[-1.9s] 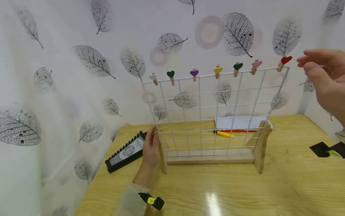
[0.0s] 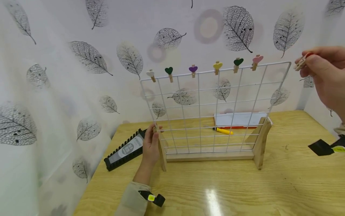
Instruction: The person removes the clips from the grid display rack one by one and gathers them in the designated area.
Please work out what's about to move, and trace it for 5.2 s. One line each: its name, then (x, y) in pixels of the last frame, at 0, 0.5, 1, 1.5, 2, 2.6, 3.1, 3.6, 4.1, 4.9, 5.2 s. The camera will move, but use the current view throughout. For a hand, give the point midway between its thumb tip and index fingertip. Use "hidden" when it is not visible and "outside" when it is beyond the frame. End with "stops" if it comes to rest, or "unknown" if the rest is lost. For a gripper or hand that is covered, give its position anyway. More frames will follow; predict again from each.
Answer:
red heart clip: (302, 62) (276, 117) (247, 165) (242, 179) stops
right hand: (304, 55) (276, 113) (247, 163) (241, 178) (240, 177) (248, 140) (267, 81) (257, 55) (257, 58) (259, 55) (265, 51)

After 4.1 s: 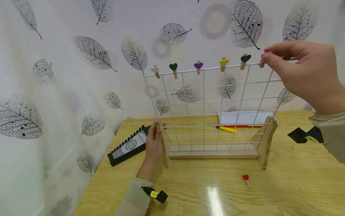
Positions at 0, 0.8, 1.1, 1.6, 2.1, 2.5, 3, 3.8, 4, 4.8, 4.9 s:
pink heart clip: (264, 60) (264, 60) (269, 57) (261, 99) (242, 146) (234, 167) (234, 178) (236, 181) (237, 181) (238, 178) (238, 178)
right hand: (266, 54) (268, 52) (275, 48) (266, 98) (244, 144) (231, 164) (230, 177) (232, 178) (230, 172) (252, 102) (255, 86)

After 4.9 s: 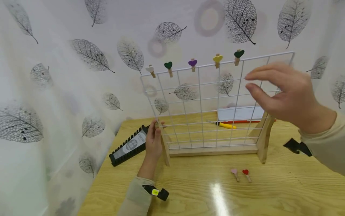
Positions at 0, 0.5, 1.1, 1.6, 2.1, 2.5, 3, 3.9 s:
green heart clip: (238, 56) (238, 56) (238, 57) (239, 57) (238, 79) (226, 125) (219, 168) (223, 177)
right hand: (248, 82) (246, 49) (237, 54) (240, 53) (238, 78) (226, 125) (218, 169) (220, 176)

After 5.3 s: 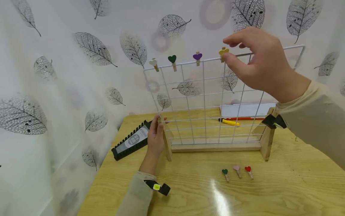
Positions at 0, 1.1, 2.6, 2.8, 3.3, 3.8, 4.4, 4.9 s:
yellow heart clip: (223, 54) (225, 54) (213, 166) (212, 171) (213, 176) (215, 179) stops
right hand: (224, 48) (228, 49) (212, 166) (212, 171) (212, 175) (213, 176) (213, 177) (209, 160)

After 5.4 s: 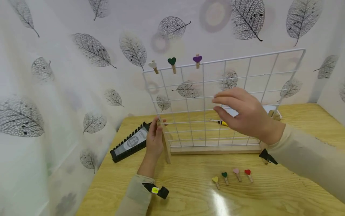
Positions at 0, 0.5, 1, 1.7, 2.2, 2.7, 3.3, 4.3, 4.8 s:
purple heart clip: (197, 61) (197, 61) (197, 61) (198, 63) (200, 79) (201, 124) (202, 158) (207, 182) (209, 184)
right hand: (213, 106) (211, 66) (199, 59) (198, 62) (199, 80) (202, 125) (201, 158) (204, 183) (206, 185)

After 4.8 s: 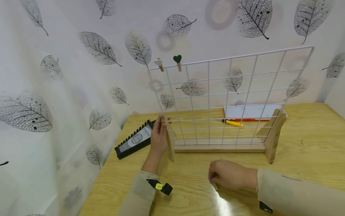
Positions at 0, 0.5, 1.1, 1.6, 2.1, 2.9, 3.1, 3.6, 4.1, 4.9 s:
green heart clip: (178, 62) (178, 62) (178, 62) (178, 62) (178, 62) (177, 60) (177, 61) (178, 61) (184, 63) (200, 130)
right hand: (209, 183) (208, 178) (205, 121) (192, 79) (176, 56) (176, 57) (176, 60) (176, 61) (181, 60) (198, 129)

